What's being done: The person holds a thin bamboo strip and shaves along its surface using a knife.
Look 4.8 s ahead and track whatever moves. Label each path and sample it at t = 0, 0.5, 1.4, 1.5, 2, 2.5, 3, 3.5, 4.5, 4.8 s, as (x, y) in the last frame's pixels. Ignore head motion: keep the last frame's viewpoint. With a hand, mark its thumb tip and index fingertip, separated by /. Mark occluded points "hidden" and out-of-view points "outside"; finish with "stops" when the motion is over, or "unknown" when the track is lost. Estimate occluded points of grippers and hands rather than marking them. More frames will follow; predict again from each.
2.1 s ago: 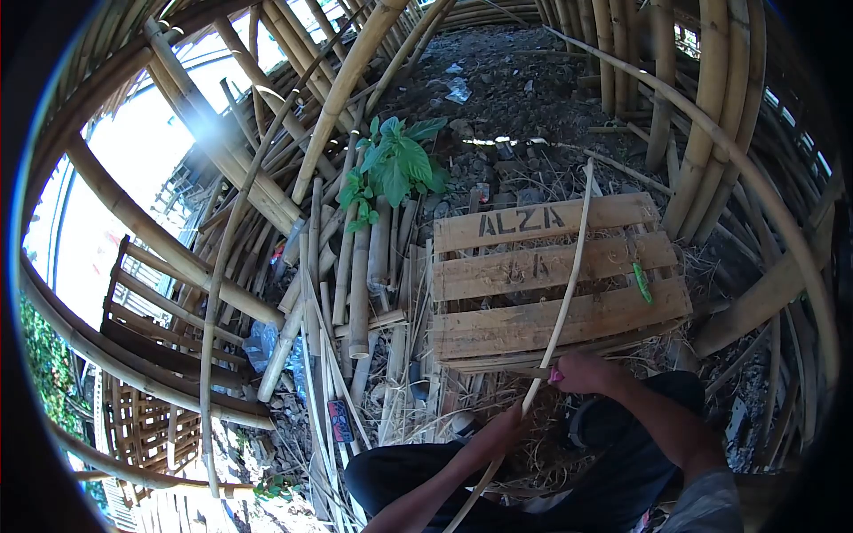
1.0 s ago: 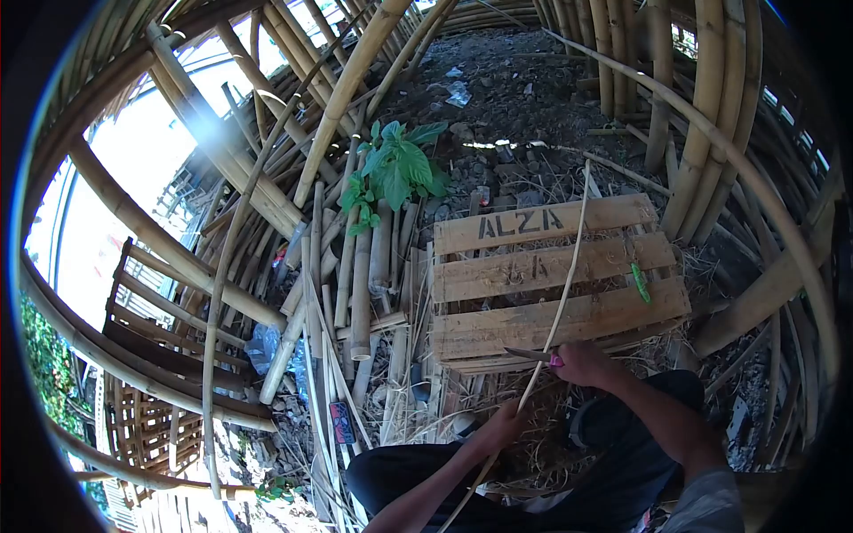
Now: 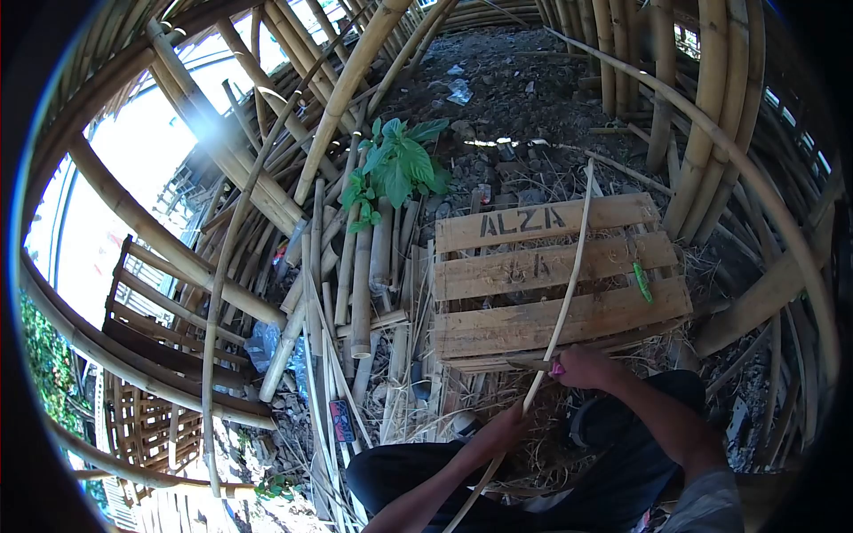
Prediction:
pink-handled knife: (546, 366) (546, 372) (542, 369) (550, 345) (558, 335) (556, 342) (548, 358) stops
right hand: (561, 376)/(569, 371) (560, 382)/(569, 376) (555, 372)/(565, 371) (559, 356)/(569, 356) (564, 348)/(573, 350) (566, 352)/(574, 350) (562, 365)/(569, 362) (559, 366)/(569, 365) (561, 375)/(571, 369) (556, 374)/(569, 369)

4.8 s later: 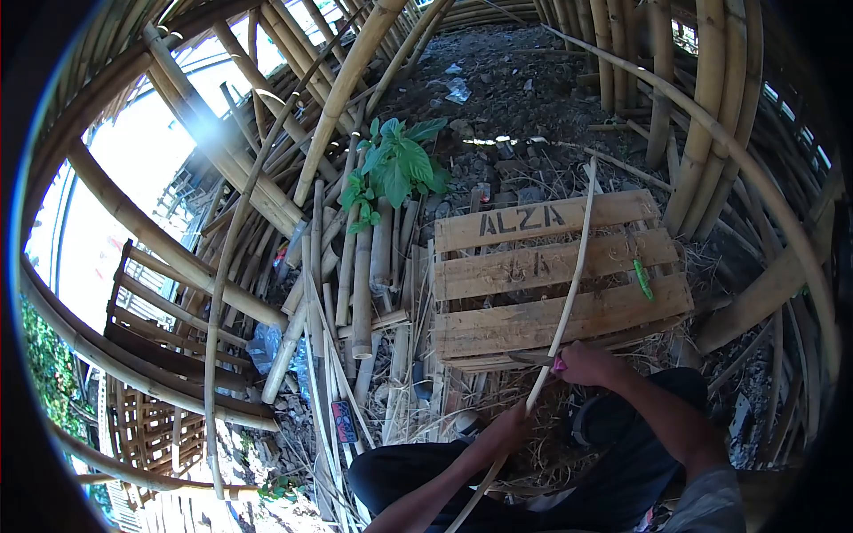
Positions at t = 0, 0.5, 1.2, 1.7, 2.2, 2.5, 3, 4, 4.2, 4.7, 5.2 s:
thin bamboo strip: (558, 333) (555, 334) (555, 336) (557, 335) (554, 331) (545, 333) (544, 331) (544, 335) (545, 330) (546, 330) (542, 352)
pink-handled knife: (549, 361) (543, 367) (566, 324) (547, 360) (547, 344) (541, 339) (554, 324) (570, 299) (536, 369) (573, 302) (541, 383)
left hand: (534, 415)/(530, 410) (529, 415)/(531, 413) (531, 414)/(534, 411) (530, 414)/(530, 406) (530, 411)/(533, 411) (526, 405)/(531, 406) (526, 409)/(531, 409) (526, 414)/(528, 414) (527, 410)/(531, 412) (518, 418)/(517, 421) (510, 463)/(513, 463)
right hand: (557, 373)/(570, 368) (558, 374)/(567, 370) (567, 338)/(576, 343) (557, 362)/(570, 361) (553, 359)/(564, 354) (547, 354)/(559, 356) (562, 330)/(574, 341) (570, 313)/(581, 332) (547, 362)/(562, 365) (580, 311)/(590, 326) (564, 359)/(579, 368)

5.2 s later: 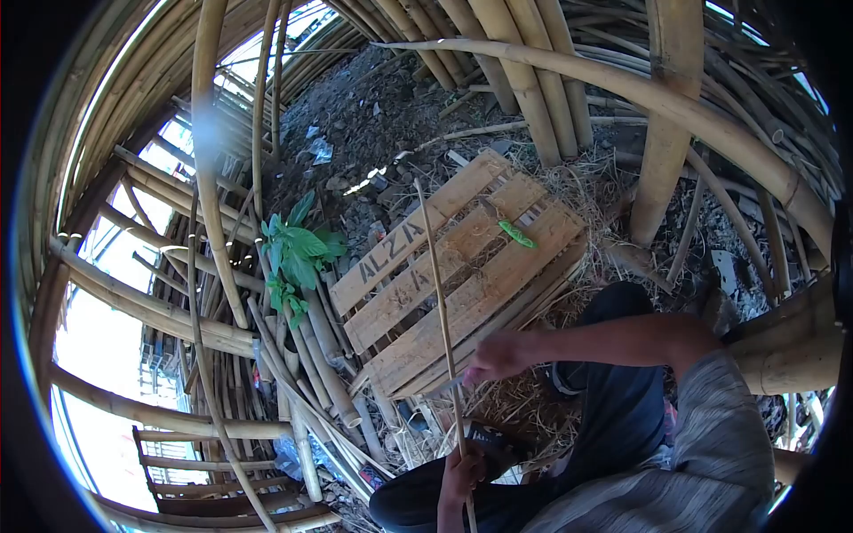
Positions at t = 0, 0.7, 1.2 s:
thin bamboo strip: (449, 353) (456, 366) (466, 348)
pink-handled knife: (460, 380) (455, 316) (463, 301)
left hand: (477, 456)/(480, 455) (497, 483)/(500, 479) (501, 436)/(493, 440)
right hand: (463, 351)/(493, 348) (460, 320)/(495, 323) (453, 321)/(464, 320)

